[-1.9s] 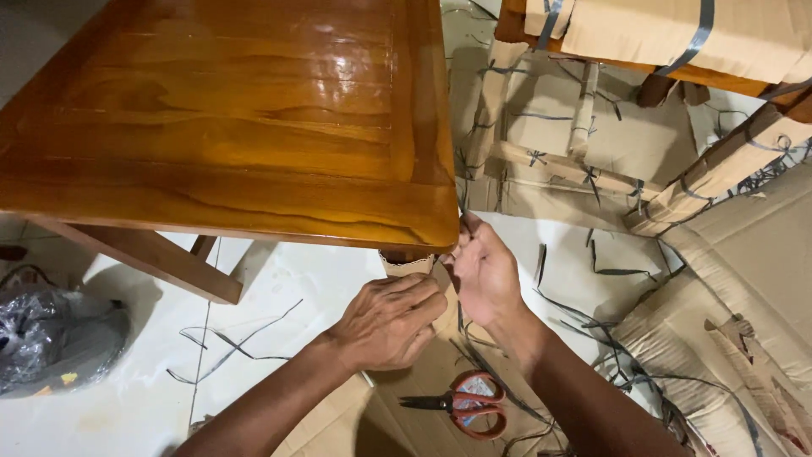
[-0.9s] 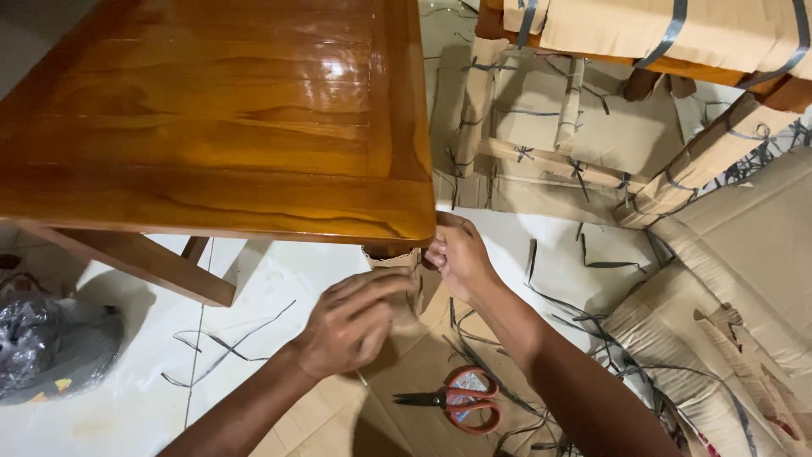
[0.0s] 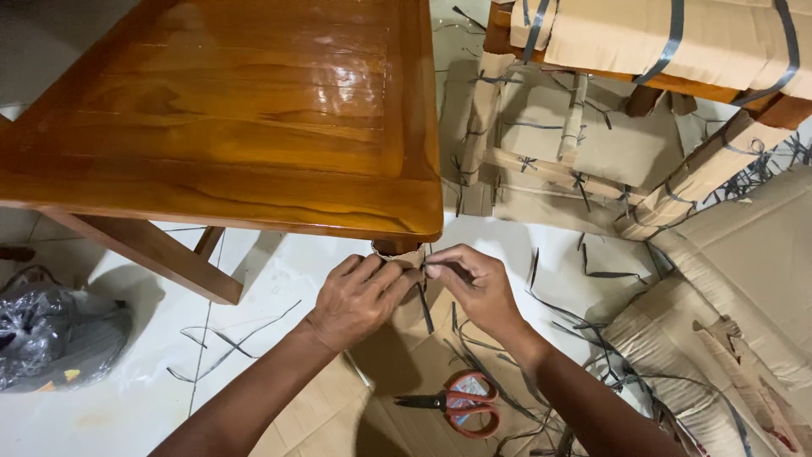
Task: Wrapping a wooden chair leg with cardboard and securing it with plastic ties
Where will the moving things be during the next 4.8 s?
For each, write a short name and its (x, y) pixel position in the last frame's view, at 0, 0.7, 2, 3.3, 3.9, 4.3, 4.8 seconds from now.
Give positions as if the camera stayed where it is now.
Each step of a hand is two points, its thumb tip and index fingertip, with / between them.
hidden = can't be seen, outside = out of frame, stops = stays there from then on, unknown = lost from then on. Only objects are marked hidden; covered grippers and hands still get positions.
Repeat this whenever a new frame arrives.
black plastic tie: (422, 289) (453, 286) (426, 269) (424, 270) (432, 263) (429, 263) (429, 269)
left hand: (413, 274)/(403, 282) (411, 273)/(413, 284) (416, 280)/(408, 286) (413, 280)/(405, 288) (411, 291)/(411, 281) (418, 289)/(420, 280) (421, 297)/(414, 296)
right hand: (432, 269)/(431, 263) (442, 299)/(440, 305) (431, 283)/(428, 276) (439, 270)/(433, 278) (444, 243)/(437, 248) (438, 240)/(422, 242) (420, 235)/(425, 208)

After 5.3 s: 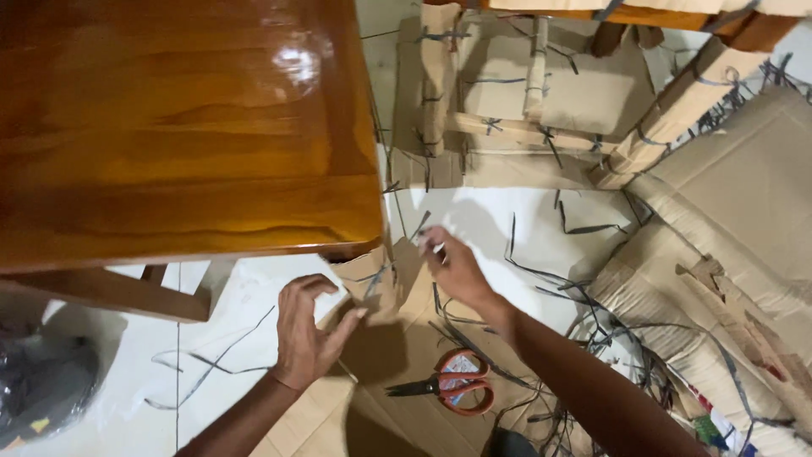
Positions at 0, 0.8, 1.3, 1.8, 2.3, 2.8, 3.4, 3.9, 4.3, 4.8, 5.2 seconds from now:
pile of flattened cardboard sheets: (717, 267) (717, 267) (717, 267) (717, 267) (717, 267) (717, 267) (717, 267) (717, 267) (717, 267) (740, 250) (728, 249)
left hand: (363, 310)/(334, 287) (421, 294)/(391, 247) (409, 301)/(373, 275) (497, 414)/(500, 378) (639, 358)/(632, 339) (738, 430)/(726, 418) (681, 424)/(683, 429) outside (713, 434)/(704, 438) (719, 388)/(709, 386) (731, 364)/(724, 369)
right hand: (422, 252)/(419, 246) (403, 316)/(407, 283) (435, 336)/(433, 317) (579, 371)/(576, 367) (638, 452)/(641, 439) outside outside (752, 444)/(747, 434) (757, 437)/(758, 408) outside outside

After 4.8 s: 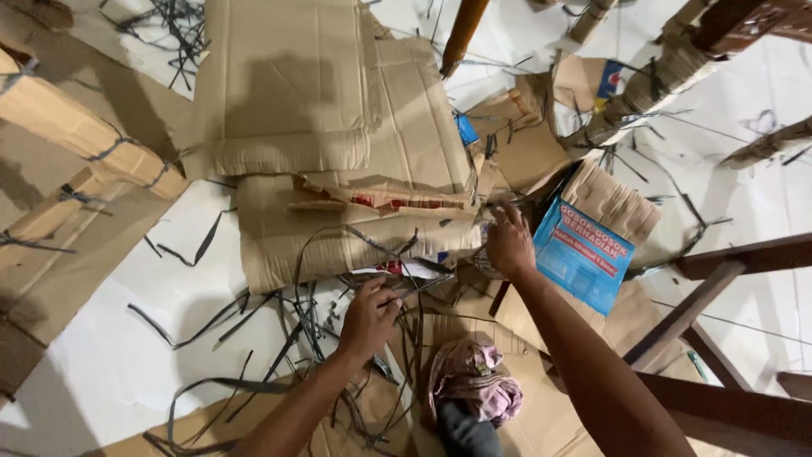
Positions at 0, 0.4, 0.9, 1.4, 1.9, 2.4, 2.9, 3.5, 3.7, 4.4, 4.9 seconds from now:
black plastic tie: hidden hidden (412, 301) (398, 305) (390, 297) (331, 359) outside outside outside outside outside
left hand: (398, 299)/(397, 298) (391, 269)/(394, 272) (382, 271)/(371, 253) (355, 276)/(372, 298) (331, 277)/(346, 266) (263, 383)/(281, 350) outside outside outside outside outside
right hand: (491, 228)/(491, 214) (490, 223)/(481, 208) (448, 313)/(443, 306) (420, 328)/(424, 326) (424, 309)/(421, 303) (362, 359)/(365, 367) outside outside outside outside outside

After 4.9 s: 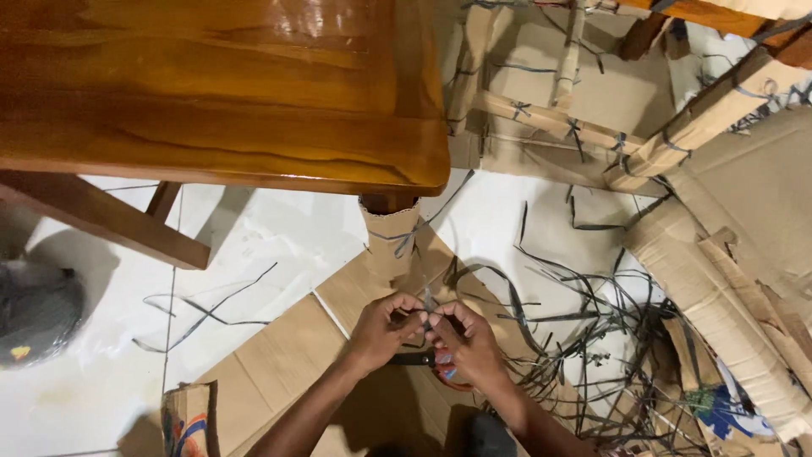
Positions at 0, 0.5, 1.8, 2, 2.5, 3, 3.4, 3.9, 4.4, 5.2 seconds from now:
black plastic tie: (428, 306) (411, 323) (464, 267) (445, 252) (427, 244) (439, 247) (446, 246) (417, 268) (351, 232) (348, 226)
left hand: (422, 321)/(422, 319) (403, 332)/(404, 330) (415, 275)/(367, 241) (429, 251)/(367, 222) (423, 257)/(393, 232) (437, 257)/(392, 226) (427, 266)/(393, 236) (427, 267)/(391, 243) (412, 277)/(390, 233) (364, 242)/(371, 226)
right hand: (434, 321)/(429, 323) (418, 327)/(408, 318) (467, 262)/(464, 259) (451, 255)/(449, 245) (423, 236)/(418, 243) (429, 263)/(430, 249) (455, 243)/(449, 226) (409, 271)/(412, 240) (389, 272)/(407, 252) (397, 272)/(413, 259)

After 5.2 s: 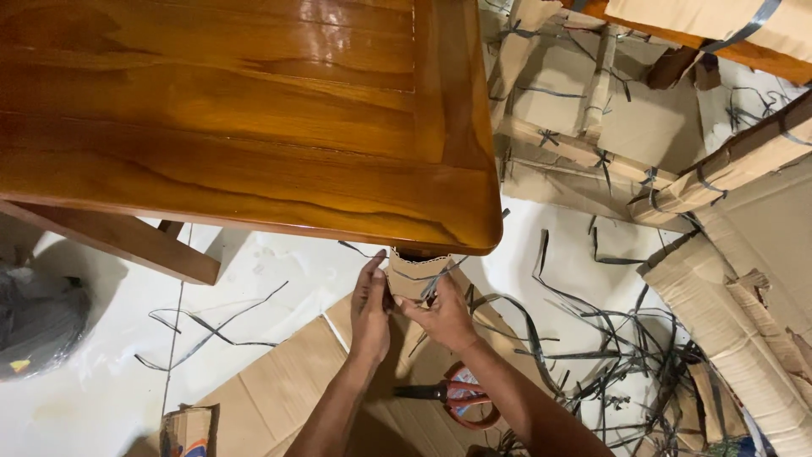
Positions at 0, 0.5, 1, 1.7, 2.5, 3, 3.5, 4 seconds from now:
black plastic tie: (358, 250) (364, 287) (371, 315) (402, 312) (405, 320) (402, 320) (413, 314) (417, 314)
left hand: (376, 273)/(383, 254) (377, 283)/(386, 283) (387, 313)/(392, 300) (401, 318)/(404, 313) (408, 336)/(405, 326) (405, 343)/(397, 331) (413, 321)/(420, 319) (416, 308)/(423, 307)
right hand: (407, 301)/(424, 287) (401, 302)/(414, 277) (416, 318)/(430, 288) (412, 340)/(407, 324) (425, 343)/(418, 330) (399, 319)/(401, 320) (430, 330)/(429, 337) (444, 337)/(454, 345)

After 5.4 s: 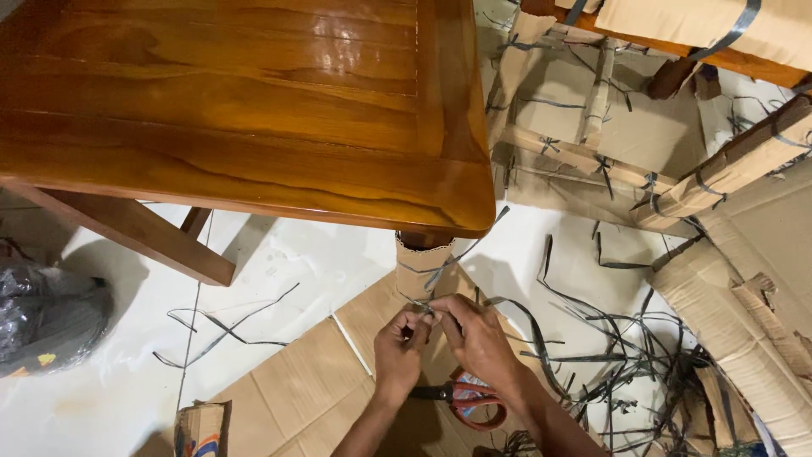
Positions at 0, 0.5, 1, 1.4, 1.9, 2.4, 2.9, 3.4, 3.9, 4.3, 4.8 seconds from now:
black plastic tie: (424, 307) (416, 307) (419, 304) (422, 308) (425, 311) (424, 308) (423, 307) (441, 302) (433, 301) (427, 300) (435, 305)
left hand: (427, 320)/(433, 328) (400, 310)/(420, 322) (412, 314)/(416, 317) (428, 332)/(427, 314) (425, 326)/(426, 332) (427, 324)/(428, 328) (422, 326)/(426, 336) (446, 329)/(449, 329) (436, 318)/(436, 328) (440, 319)/(437, 326) (433, 307)/(430, 319)
right hand: (440, 317)/(433, 309) (436, 315)/(431, 310) (425, 315)/(428, 306) (449, 320)/(432, 311) (450, 318)/(453, 320) (473, 290)/(458, 284) (452, 263)/(451, 256) (445, 258)/(443, 265) (449, 264)/(445, 264) (453, 277)/(444, 262) (456, 281)/(458, 290)

